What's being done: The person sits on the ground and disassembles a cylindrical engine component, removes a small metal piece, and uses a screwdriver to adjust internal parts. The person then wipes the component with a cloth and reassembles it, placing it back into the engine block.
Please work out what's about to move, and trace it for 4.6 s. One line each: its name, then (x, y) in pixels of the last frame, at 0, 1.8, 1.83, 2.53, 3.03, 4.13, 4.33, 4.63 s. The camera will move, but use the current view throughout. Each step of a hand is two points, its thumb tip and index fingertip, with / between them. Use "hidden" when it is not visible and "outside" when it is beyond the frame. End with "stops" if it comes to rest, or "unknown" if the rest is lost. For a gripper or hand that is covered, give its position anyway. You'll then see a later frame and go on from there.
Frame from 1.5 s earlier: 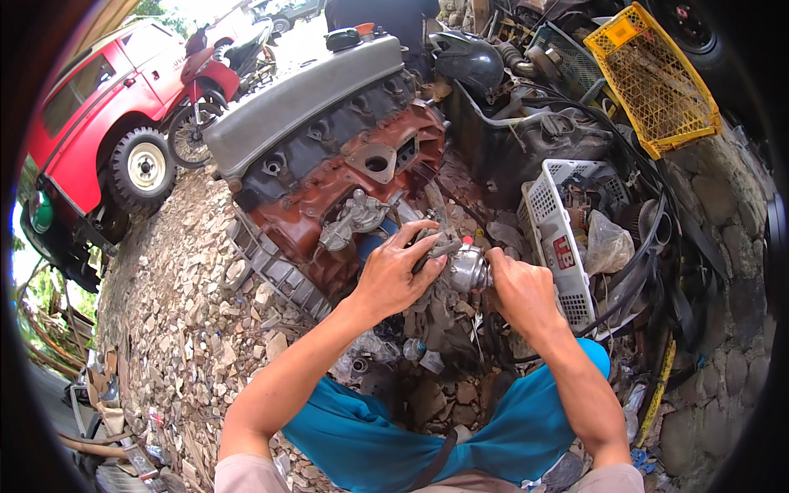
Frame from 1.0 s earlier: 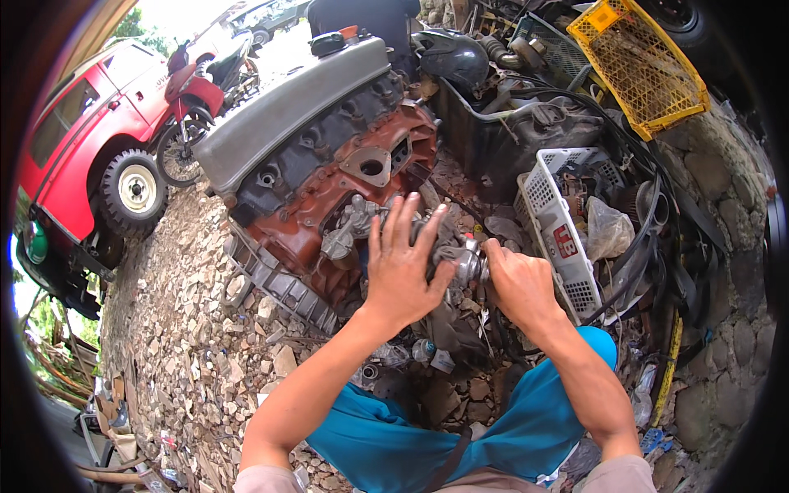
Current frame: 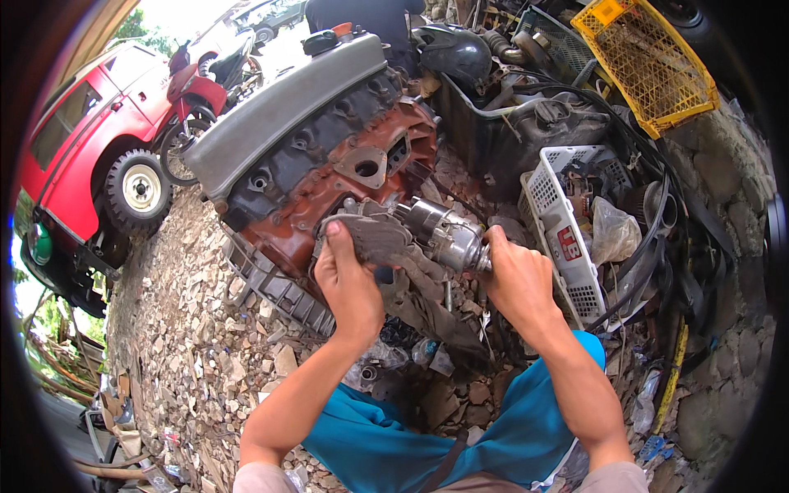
silver ignition distributor with black cap: (450, 238) (508, 224) (509, 225) (495, 229) (469, 225) (488, 215) (496, 202) (495, 207)
dirty gray cloth rag: (401, 269) (441, 301) (448, 294) (445, 282) (435, 296) (430, 308) (434, 315) (417, 281)
left hand: (339, 225)/(376, 225) (446, 223)/(442, 210) (451, 220)/(446, 207) (475, 212)/(438, 177) (453, 212)/(418, 175) (471, 233)/(475, 222) (468, 256)/(472, 249) (392, 198)/(389, 184)
right hand: (493, 267)/(494, 235) (510, 269)/(541, 244) (511, 270)/(542, 244) (497, 271)/(525, 242) (484, 264)/(503, 237) (490, 255)/(520, 228) (501, 246)/(535, 220) (499, 249)/(533, 222)

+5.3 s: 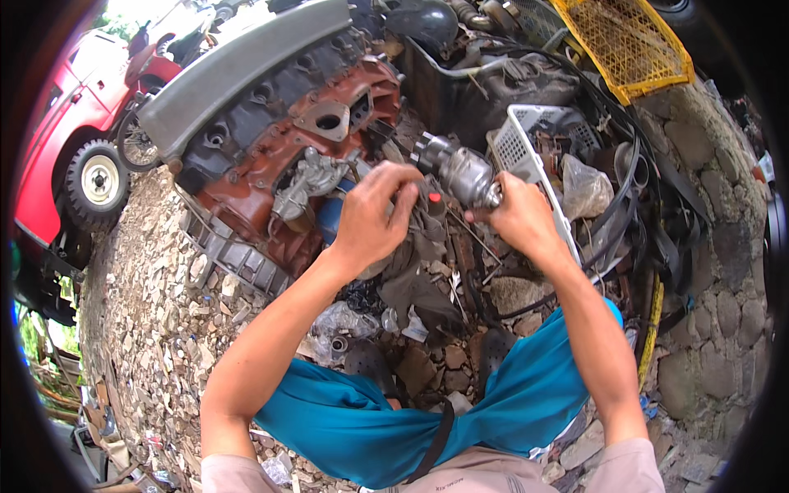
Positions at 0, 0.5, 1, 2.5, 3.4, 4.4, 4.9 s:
silver ignition distributor with black cap: (460, 171) (517, 168) (516, 182) (374, 301) (391, 306) (430, 275) (449, 249)
dirty gray cloth rag: (413, 271) (425, 219) (442, 314) (436, 305) (456, 285) (464, 217) (464, 217)
left hand: (413, 180)/(414, 172) (402, 88)/(419, 87) (449, 288)/(438, 280) (348, 277)/(382, 283) (370, 280)/(400, 286) (408, 248)/(441, 256) (418, 211)/(460, 218)
right hand: (472, 217)/(497, 192) (513, 209)/(529, 200) (517, 225)/(535, 213) (428, 312)/(421, 301) (482, 289)/(492, 283) (459, 300)/(464, 299) (494, 246)/(497, 244)

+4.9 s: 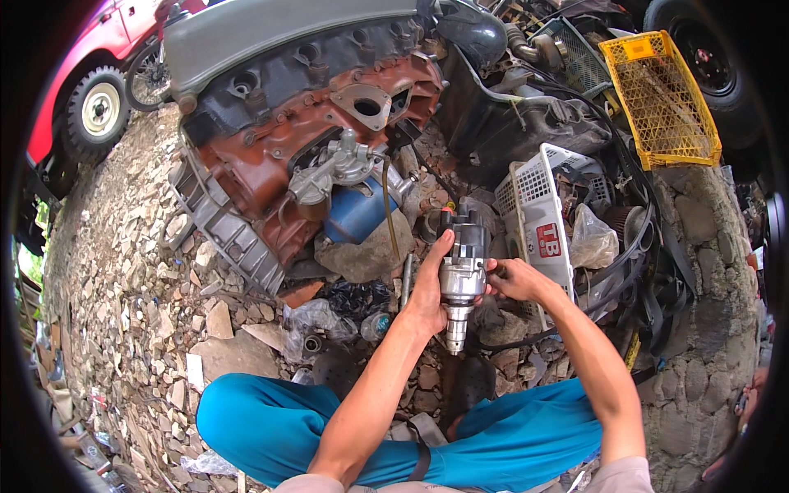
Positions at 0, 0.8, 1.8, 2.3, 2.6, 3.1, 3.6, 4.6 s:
silver ignition distributor with black cap: (462, 275) (454, 278) (455, 284) (451, 290) stops
thin long-handled cleaning brush: (499, 271) (559, 240) (536, 308) (531, 311) (531, 306) (524, 306) (524, 301) (545, 307)
left hand: (441, 229)/(478, 245) (430, 230)/(470, 245) (440, 238)/(467, 259) (447, 246)/(468, 270) (442, 249)/(463, 271) (444, 249)/(459, 266) (445, 253)/(459, 270) (442, 247)/(463, 265)
right hand: (494, 276)/(497, 275) (582, 234)/(576, 242) (492, 293)/(497, 284) (494, 294)/(495, 288) (487, 296)/(485, 290) (489, 294)/(478, 287) (485, 293)/(478, 287) (495, 296)/(486, 288)

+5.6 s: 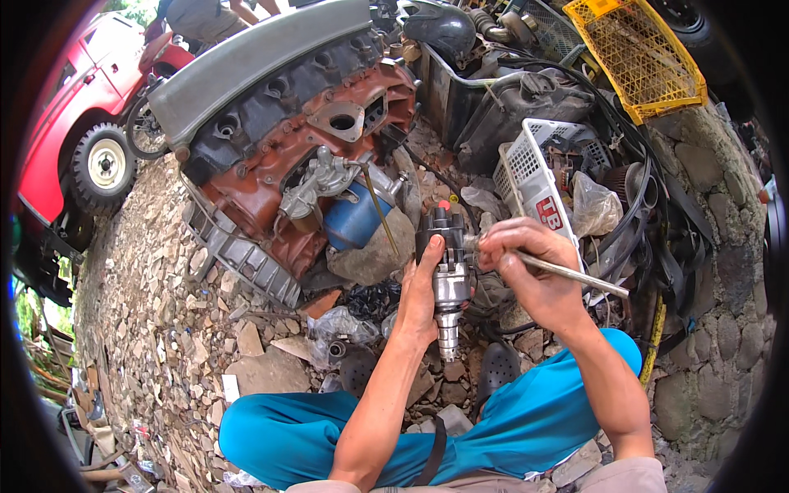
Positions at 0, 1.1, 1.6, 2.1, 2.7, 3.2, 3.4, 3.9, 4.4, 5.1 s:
silver ignition distributor with black cap: (449, 276) (447, 273) (442, 268) (438, 263) (439, 263) (438, 268) (440, 268) (443, 264) stops
thin long-handled cleaning brush: (547, 266) (523, 300) (516, 314) (506, 315) (516, 300) (520, 291) (521, 297) (557, 278) (525, 308) (516, 307)
left hand: (435, 235)/(459, 250) (414, 239)/(450, 248) (415, 247)/(447, 255) (420, 247)/(433, 250) (412, 245)/(438, 247) (417, 247)/(438, 250) (417, 250)/(437, 251) (412, 242)/(437, 234) (420, 243)/(445, 239) (421, 242)/(429, 238)
right hand: (496, 262)/(484, 254) (484, 280)/(479, 266) (469, 286)/(475, 280) (463, 278)/(471, 276) (471, 270)/(476, 265) (472, 265)/(475, 264) (471, 267)/(474, 266) (516, 250)/(521, 237) (481, 274)/(492, 267) (476, 266)/(476, 253)

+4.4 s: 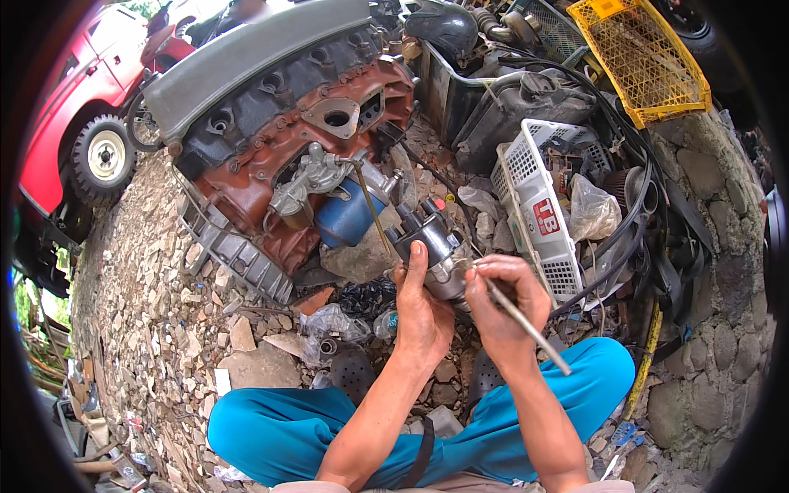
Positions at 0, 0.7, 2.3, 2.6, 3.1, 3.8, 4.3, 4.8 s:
silver ignition distributor with black cap: (438, 258) (434, 261) (430, 265) (430, 265) (433, 269) (427, 265) (421, 264) (432, 261)
thin long-handled cleaning brush: (515, 313) (507, 311) (507, 315) (502, 314) (506, 305) (527, 286) (530, 281) (478, 303)
left hand: (409, 243)/(436, 239) (410, 242)/(420, 238) (406, 242)/(416, 236) (410, 245)/(416, 237) (412, 244)/(419, 240) (411, 241)/(403, 232) (398, 238)/(402, 226) (390, 248)/(405, 230)
right hand: (471, 276)/(483, 270) (466, 268)/(466, 255) (463, 279)/(461, 266) (459, 281)/(456, 268) (459, 278)/(454, 267) (489, 248)/(491, 233) (499, 246)/(503, 225) (428, 295)/(460, 253)

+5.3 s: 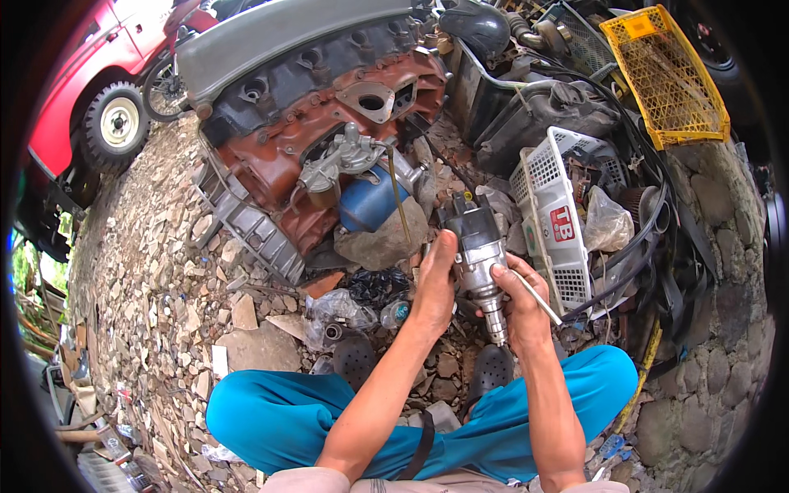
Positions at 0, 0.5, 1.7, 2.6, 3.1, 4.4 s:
silver ignition distributor with black cap: (480, 259) (440, 268) (418, 264) (389, 267) (375, 265) (400, 268)
thin long-handled cleaning brush: (530, 290) (494, 321) (518, 309) (459, 310) (442, 315) (471, 304)
left hand: (436, 228)/(468, 229) (423, 232)/(436, 237) (386, 225)/(418, 216) (361, 238)/(388, 234) (348, 243)/(372, 241) (382, 247)/(383, 242)
right hand: (492, 269)/(490, 252) (472, 283)/(469, 278) (474, 263)/(463, 248) (413, 277)/(422, 269) (395, 276)/(406, 273) (421, 274)/(431, 272)

